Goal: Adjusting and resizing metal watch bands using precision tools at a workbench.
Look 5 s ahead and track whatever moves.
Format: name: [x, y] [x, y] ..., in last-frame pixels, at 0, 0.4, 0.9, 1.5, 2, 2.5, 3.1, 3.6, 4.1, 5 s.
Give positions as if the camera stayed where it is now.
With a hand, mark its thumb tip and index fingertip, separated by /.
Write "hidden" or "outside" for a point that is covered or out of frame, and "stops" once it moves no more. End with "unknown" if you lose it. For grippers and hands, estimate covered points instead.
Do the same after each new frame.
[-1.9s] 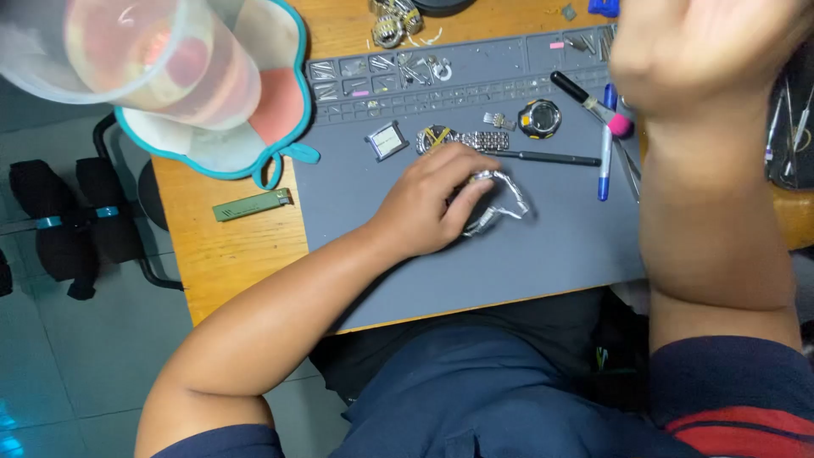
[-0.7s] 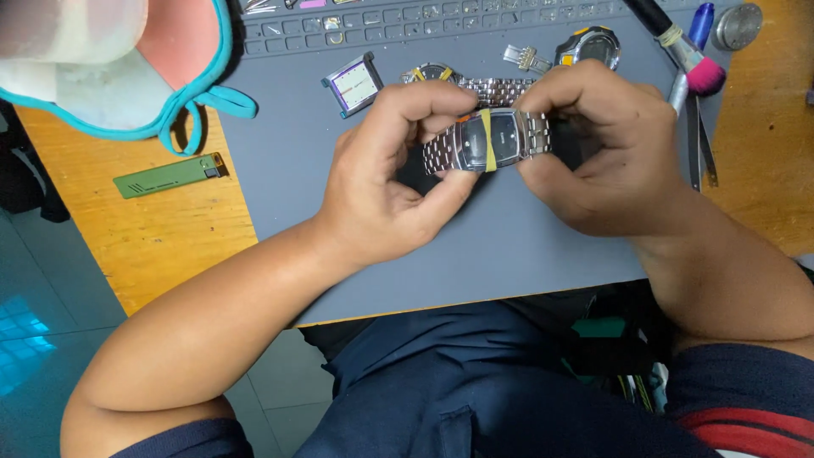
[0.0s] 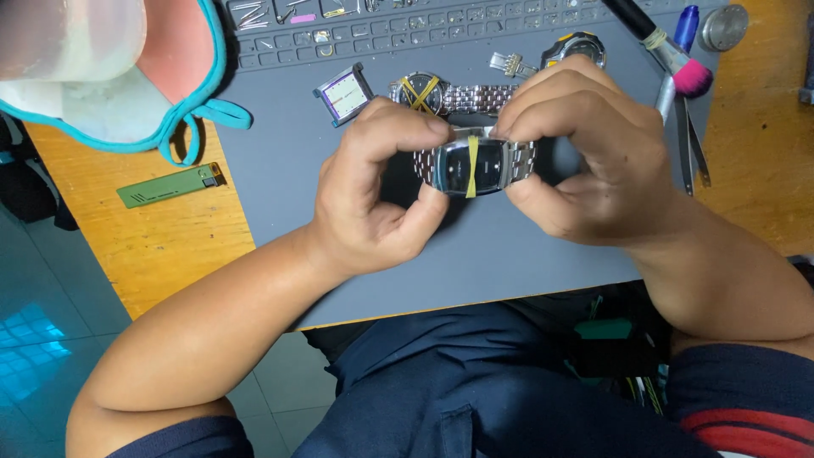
silver bracelet watch with dark rectangular face: [473, 165] [478, 183] [479, 176] [487, 168] [482, 206] [475, 190] stops
rectangular watch case with white dial: [345, 95] [345, 95] [345, 95] [345, 95] [345, 95] [345, 95] [402, 129] [495, 167] [365, 92] [441, 155]
small metal watch clasp: [511, 64] [511, 64] [511, 64] [511, 64] [511, 64] [511, 64] [511, 64] [511, 64] [511, 64] [516, 28]
left hand: [444, 168]/[432, 132] [454, 178]/[433, 160] [450, 192]/[425, 133] [449, 163]/[455, 124] [463, 202]/[467, 174] [322, 105]/[256, 29] [393, 140]/[389, 95] [487, 188]/[501, 147] [351, 99]/[346, 63] [434, 141]/[453, 99]
right hand: [510, 163]/[515, 145] [497, 158]/[515, 160] [507, 169]/[525, 122] [543, 131]/[534, 82] [519, 209]/[520, 198] [519, 163]/[523, 151] outside/[807, 51] [537, 189]/[526, 119] outside/[637, 2] [519, 38]/[511, 18]

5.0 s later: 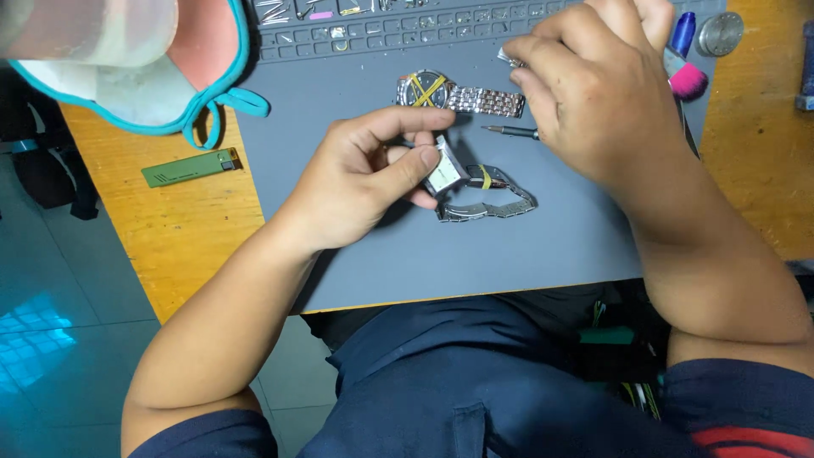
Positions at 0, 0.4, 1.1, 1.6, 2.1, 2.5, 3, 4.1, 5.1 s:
rectangular watch case with white dial: [443, 168] [456, 172] [444, 181] [430, 154] [425, 158] [430, 159] [435, 155] [421, 139] [392, 136]
small metal watch clasp: [511, 57] [513, 68] [447, 156] [430, 140] [414, 133] [421, 135] [416, 129] hidden hidden
left hand: [437, 156]/[455, 118] [434, 174]/[449, 138] [425, 177]/[427, 166] [430, 177]/[443, 124] [421, 167]/[438, 129] [424, 167]/[441, 144] [398, 156]/[439, 151] [431, 178]/[434, 129] [419, 184]/[408, 134]
right hand: [514, 66]/[507, 49] [527, 77]/[512, 62] [460, 175]/[433, 156] [449, 172]/[436, 116] [422, 192]/[425, 115] [425, 183]/[433, 125] [421, 179]/[444, 112] [525, 96]/[531, 18] [460, 158]/[457, 154]

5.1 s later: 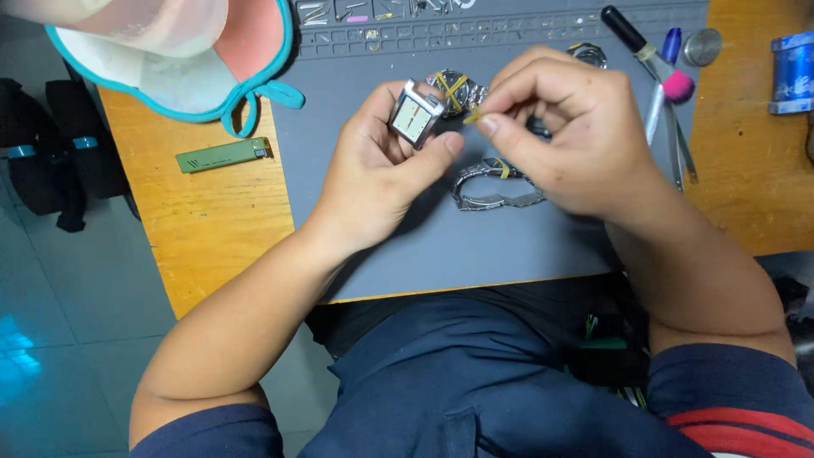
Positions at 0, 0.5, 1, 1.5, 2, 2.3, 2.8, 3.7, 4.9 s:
rectangular watch case with white dial: [415, 116] [422, 135] [399, 127] [433, 161] [437, 154] [439, 152] [438, 155] [444, 142] [463, 144]
small metal watch clasp: hidden hidden hidden hidden hidden [462, 136] [464, 131] [467, 120] [464, 117]
yellow rubber band: [473, 117] [455, 135] [454, 173] [489, 140] [487, 110] [493, 101] [483, 106] [499, 85] [499, 82]
left hand: [450, 147]/[440, 102] [454, 158]/[447, 123] [437, 147]/[425, 119] [455, 181]/[455, 152] [455, 173]/[447, 79] [449, 174]/[451, 81] [447, 177]/[455, 72] [454, 166]/[445, 99] [465, 180]/[449, 85]
right hand: [486, 126]/[485, 120] [471, 150]/[467, 141] [494, 216]/[493, 228] [491, 186]/[457, 146] [467, 168]/[454, 124] [468, 160]/[457, 107] [473, 159]/[453, 116] [484, 128]/[475, 99] [496, 122]/[475, 94]

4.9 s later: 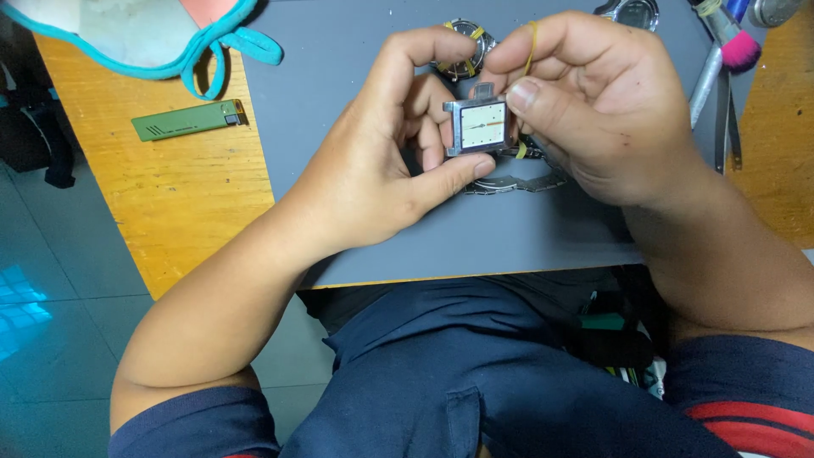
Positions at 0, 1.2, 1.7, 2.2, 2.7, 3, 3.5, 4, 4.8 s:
rectangular watch case with white dial: [480, 126] [478, 100] [472, 105] [479, 98] [482, 79] [479, 93] [467, 94] [465, 95] [453, 114]
small metal watch clasp: [483, 92] [478, 75] [475, 68] [473, 62] [450, 69] [468, 85] [469, 86] [471, 100] [470, 111]
yellow rubber band: [530, 47] [521, 48] [514, 56] [534, 49] [537, 38] [523, 53] [525, 51] [526, 50] [510, 67]
left hand: [480, 169]/[467, 50] [460, 119]/[469, 95] [454, 113]/[466, 90] [448, 106]/[464, 81] [436, 89]/[438, 70] [449, 102]/[444, 71] [450, 104]/[467, 86] [437, 99]/[464, 85] [465, 131]/[472, 110]
right hand: [522, 98]/[499, 62] [492, 116]/[483, 58] [458, 135]/[475, 65] [453, 146]/[492, 55] [452, 109]/[497, 32] [447, 122]/[482, 52] [434, 131]/[481, 47] [453, 124]/[483, 44] [457, 139]/[468, 66]

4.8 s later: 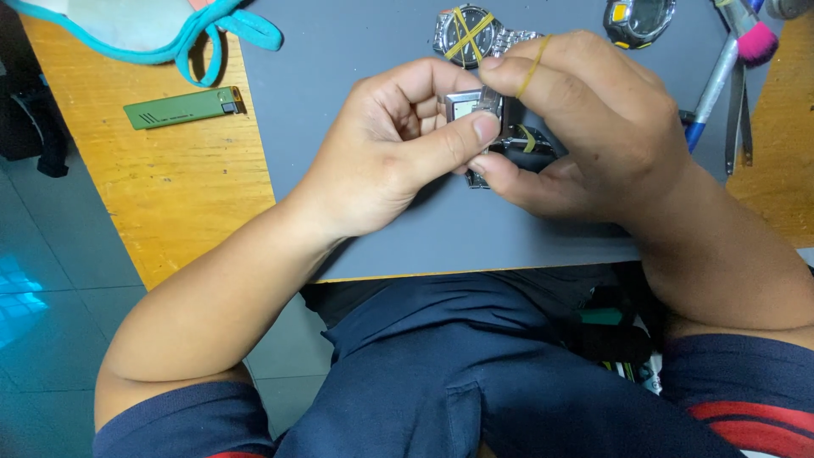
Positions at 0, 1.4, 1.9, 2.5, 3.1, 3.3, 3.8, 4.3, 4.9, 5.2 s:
rectangular watch case with white dial: [472, 114] [475, 140] [477, 142] [496, 112] [512, 128] [502, 131] [464, 80] [475, 91] [460, 49] [435, 32]
small metal watch clasp: [490, 112] [500, 153] [498, 155] [507, 147] [517, 138] [511, 141] [473, 81] [486, 92] [456, 30] [428, 5]
yellow rubber band: [533, 67] [505, 95] [505, 95] [497, 123] [498, 150] [483, 159] [468, 111] [476, 96] [459, 90] [458, 120]
left hand: [484, 133]/[491, 111] [488, 151]/[495, 135] [488, 148]/[489, 141] [486, 134]/[482, 126] [493, 146]/[494, 129] [492, 155]/[487, 134] [441, 96]/[450, 79] [445, 99]/[457, 96] [421, 57]/[450, 52] [393, 35]/[424, 35]
right hand: [473, 140]/[489, 65] [488, 155]/[475, 123] [482, 168]/[474, 106] [504, 220]/[503, 171] [500, 242]/[496, 207] [494, 257]/[481, 219] [475, 170]/[461, 164] [497, 118]/[504, 115] [500, 137]/[485, 128] [501, 195]/[494, 194]

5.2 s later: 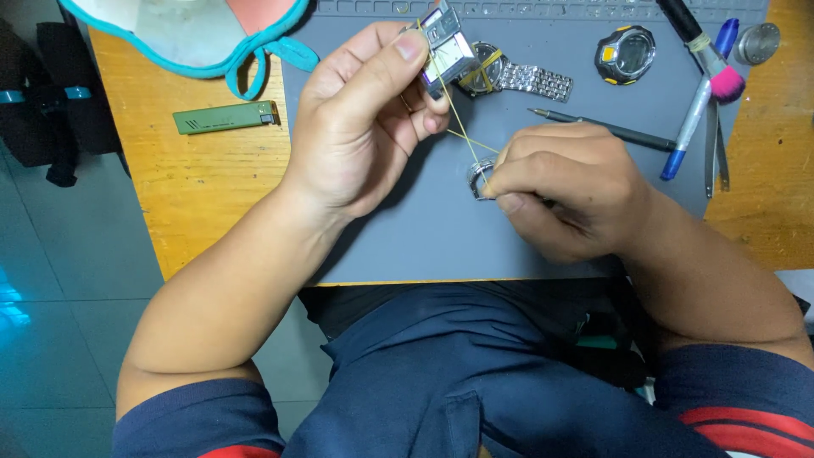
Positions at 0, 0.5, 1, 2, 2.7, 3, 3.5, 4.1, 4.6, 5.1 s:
rectangular watch case with white dial: [444, 51] [431, 46] [496, 178] [472, 109] [496, 179] [491, 161] [461, 79] [430, 81] [490, 161] [471, 87]
small metal watch clasp: [439, 29] [424, 21] [506, 183] [474, 103] [504, 189] [501, 168] [464, 67] [422, 61] [500, 169] [482, 88]
yellow rubber band: [460, 125] [461, 109] [505, 167] [461, 115] [506, 169] [494, 139] [457, 102] [431, 127] [490, 152] [469, 106]
left hand: [410, 51]/[435, 53] [388, 43]/[414, 48] [481, 176]/[493, 167] [442, 106]/[465, 99] [478, 182]/[487, 168] [483, 172]/[480, 167] [430, 75]/[447, 74] [394, 73]/[428, 72] [481, 163]/[479, 154] [459, 96]/[458, 92]
right hand: [497, 194]/[491, 193] [504, 169]/[524, 187] [539, 113]/[553, 145] [505, 159]/[496, 157] [565, 125]/[555, 76] [573, 183]/outside [483, 200]/[498, 154] [489, 207]/[509, 193] [658, 173]/outside [477, 242]/[482, 215]

